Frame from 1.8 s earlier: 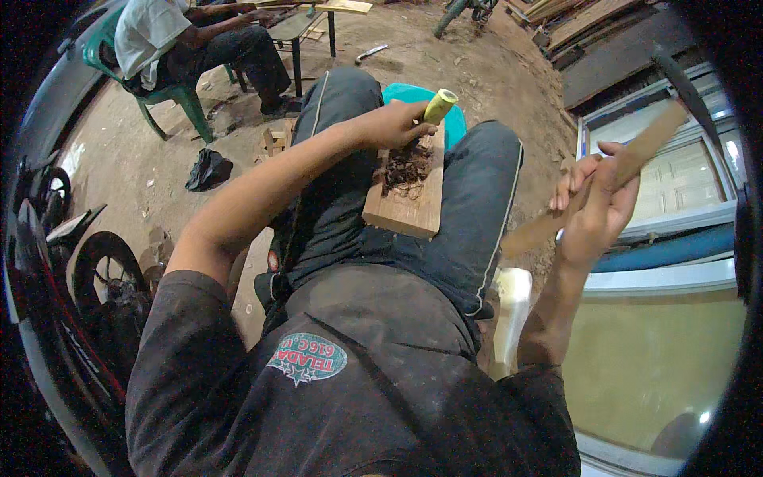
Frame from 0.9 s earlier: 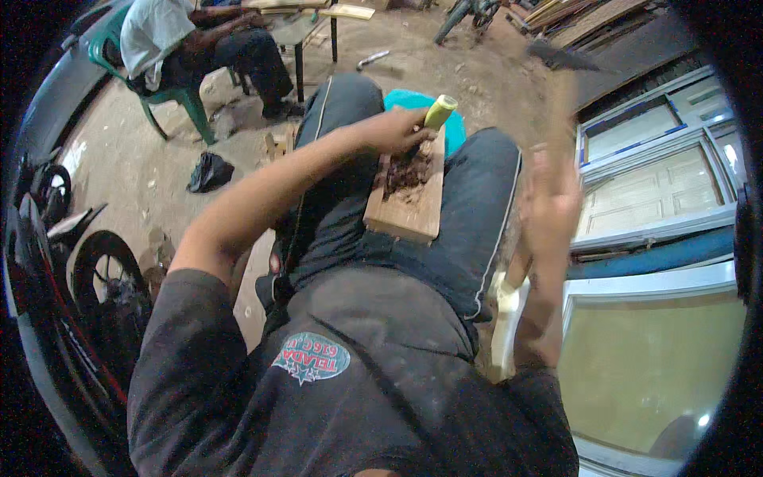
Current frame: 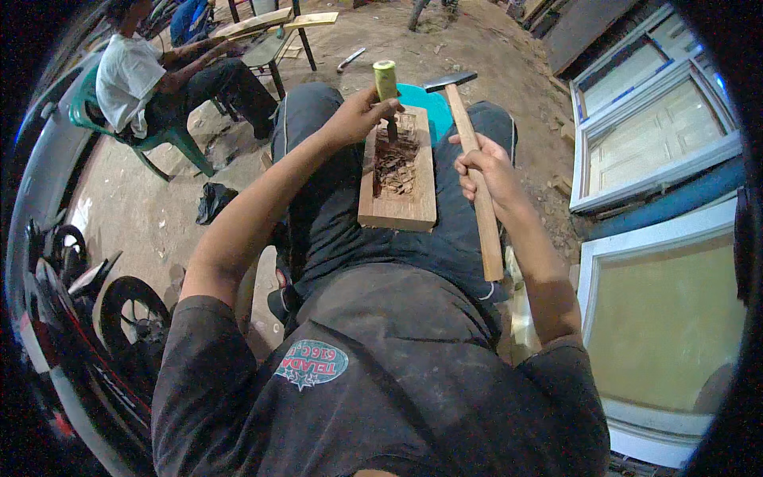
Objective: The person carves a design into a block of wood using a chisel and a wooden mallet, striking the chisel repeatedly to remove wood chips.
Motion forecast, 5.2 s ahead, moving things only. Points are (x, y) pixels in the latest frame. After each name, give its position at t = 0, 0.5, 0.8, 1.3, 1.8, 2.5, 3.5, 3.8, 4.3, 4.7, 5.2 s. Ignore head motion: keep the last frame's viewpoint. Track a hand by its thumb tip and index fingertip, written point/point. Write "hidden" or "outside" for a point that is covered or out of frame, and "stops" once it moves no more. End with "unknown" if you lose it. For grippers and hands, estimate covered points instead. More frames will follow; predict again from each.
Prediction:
wooden-handled hammer: (472, 157) (475, 126) (471, 121) (474, 125) (468, 133) (454, 169) (458, 190) (455, 170) (455, 157) (486, 134) (464, 146)
yellow-handled chisel: (389, 98) (395, 107) (397, 109) (402, 111) (398, 110) (420, 162) (416, 160) (415, 160) (423, 145) (394, 108) (393, 109)
left hand: (395, 104)/(396, 100) (399, 113)/(403, 103) (400, 116)/(405, 103) (405, 120)/(409, 102) (404, 121)/(406, 105) (400, 132)/(410, 113) (440, 135)/(456, 121) (442, 129)/(445, 116) (413, 154)/(414, 144) (395, 116)/(399, 104) (398, 118)/(400, 107)
right hand: (462, 152)/(454, 139) (465, 135)/(457, 124) (457, 139)/(461, 130) (467, 136)/(473, 131) (460, 139)/(469, 136) (435, 150)/(435, 153) (432, 152)/(427, 159) (433, 149)/(430, 158) (440, 125)/(436, 143) (473, 125)/(468, 125) (453, 139)/(460, 134)

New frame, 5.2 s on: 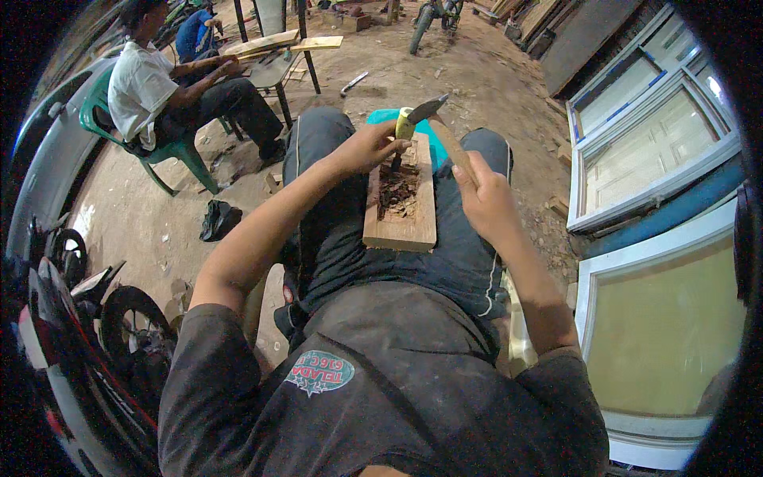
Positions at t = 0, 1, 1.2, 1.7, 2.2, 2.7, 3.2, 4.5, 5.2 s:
wooden-handled hammer: (467, 173) (473, 166) (474, 163) (479, 167) (487, 162) (472, 167) (476, 164) (504, 156) (462, 200)
right hand: (458, 167)/(464, 162) (465, 164)/(471, 164) (467, 163)/(474, 160) (469, 163)/(478, 167) (479, 161)/(485, 167) (466, 166)/(473, 167) (466, 163)/(474, 163) (494, 147)/(487, 150) (451, 195)/(446, 186)

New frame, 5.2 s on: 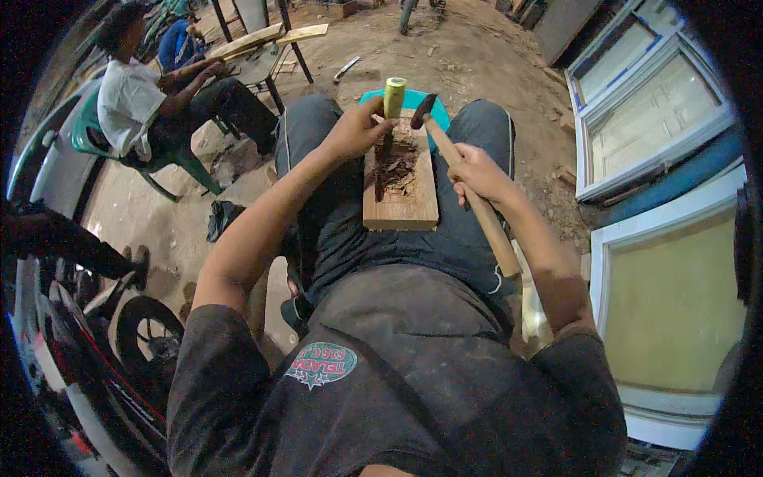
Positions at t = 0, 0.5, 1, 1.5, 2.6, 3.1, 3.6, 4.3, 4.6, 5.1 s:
wooden-handled hammer: (461, 174) (462, 163) (465, 167) (465, 165) (512, 116) (538, 96) (572, 94) (525, 97) (509, 105) (460, 141)
left hand: (394, 121)/(392, 106) (387, 109)/(382, 99) (392, 115)/(387, 104) (397, 121)/(393, 107) (401, 120)/(401, 103) (407, 121)/(408, 103) (405, 123)/(406, 102) (403, 126)/(402, 110) stops
right hand: (449, 170)/(443, 161) (448, 154)/(446, 148) (449, 151)/(450, 155) (450, 150)/(451, 154) (509, 103)/(496, 85) (535, 100)/(516, 80) (585, 88)/(551, 65) (543, 102)/(504, 93) (522, 108)/(486, 103) (456, 125)/(446, 143)

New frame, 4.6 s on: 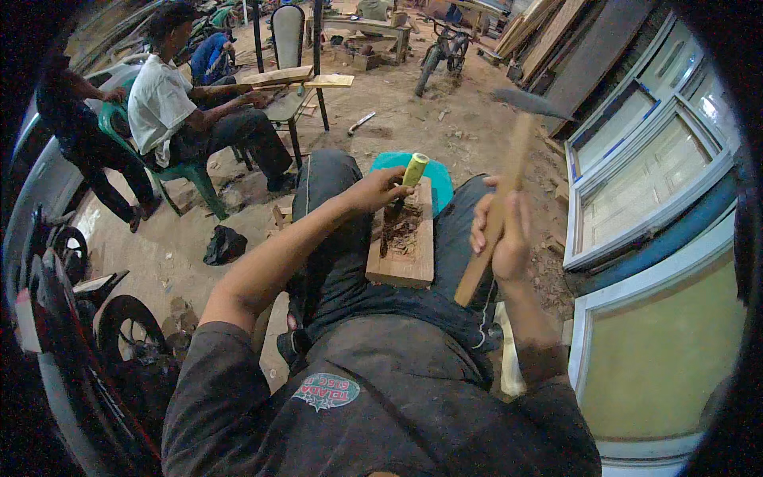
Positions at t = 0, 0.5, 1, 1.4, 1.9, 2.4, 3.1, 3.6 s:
wooden-handled hammer: (507, 185) (461, 212) (470, 204) (464, 195) (478, 194) (479, 192) (465, 201) (469, 203)
right hand: (516, 189)/(488, 182) (460, 198)/(449, 212) (463, 203)/(467, 211) (459, 205)/(464, 191) (471, 201)/(479, 186) (469, 203)/(477, 191) (458, 206)/(463, 194) (461, 208)/(464, 196)

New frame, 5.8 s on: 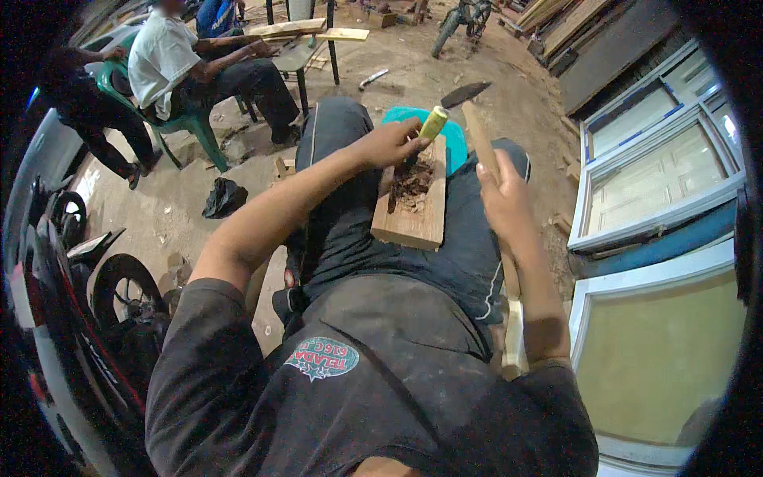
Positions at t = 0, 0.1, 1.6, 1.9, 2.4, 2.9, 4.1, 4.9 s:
wooden-handled hammer: (488, 161) (488, 161) (493, 159) (492, 161) (491, 159) (492, 160) (504, 159) (491, 164)
right hand: (483, 168)/(489, 158) (482, 167)/(489, 157) (484, 162)/(492, 157) (484, 162)/(491, 159) (483, 161)/(490, 159) (485, 165)/(492, 163) (496, 158)/(499, 160) (483, 163)/(491, 166)

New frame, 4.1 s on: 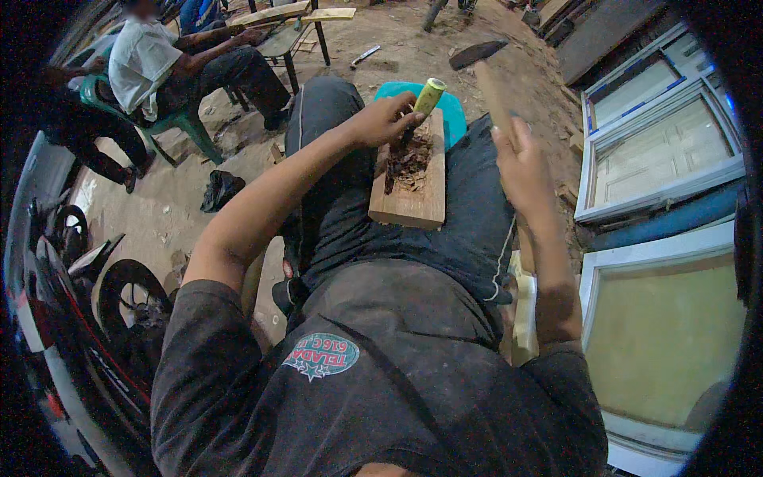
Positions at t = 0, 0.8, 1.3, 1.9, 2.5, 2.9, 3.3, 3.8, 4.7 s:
wooden-handled hammer: (505, 129) (491, 135) (483, 134) (487, 133) (493, 132) (503, 130) (503, 132) (488, 128) (492, 129)
right hand: (496, 128)/(500, 131) (482, 134)/(492, 137) (477, 138)/(486, 138) (480, 137)/(491, 143) (485, 135)/(493, 136) (494, 129)/(497, 142) (494, 130)/(493, 136) (481, 135)/(490, 140) (483, 135)/(491, 140)

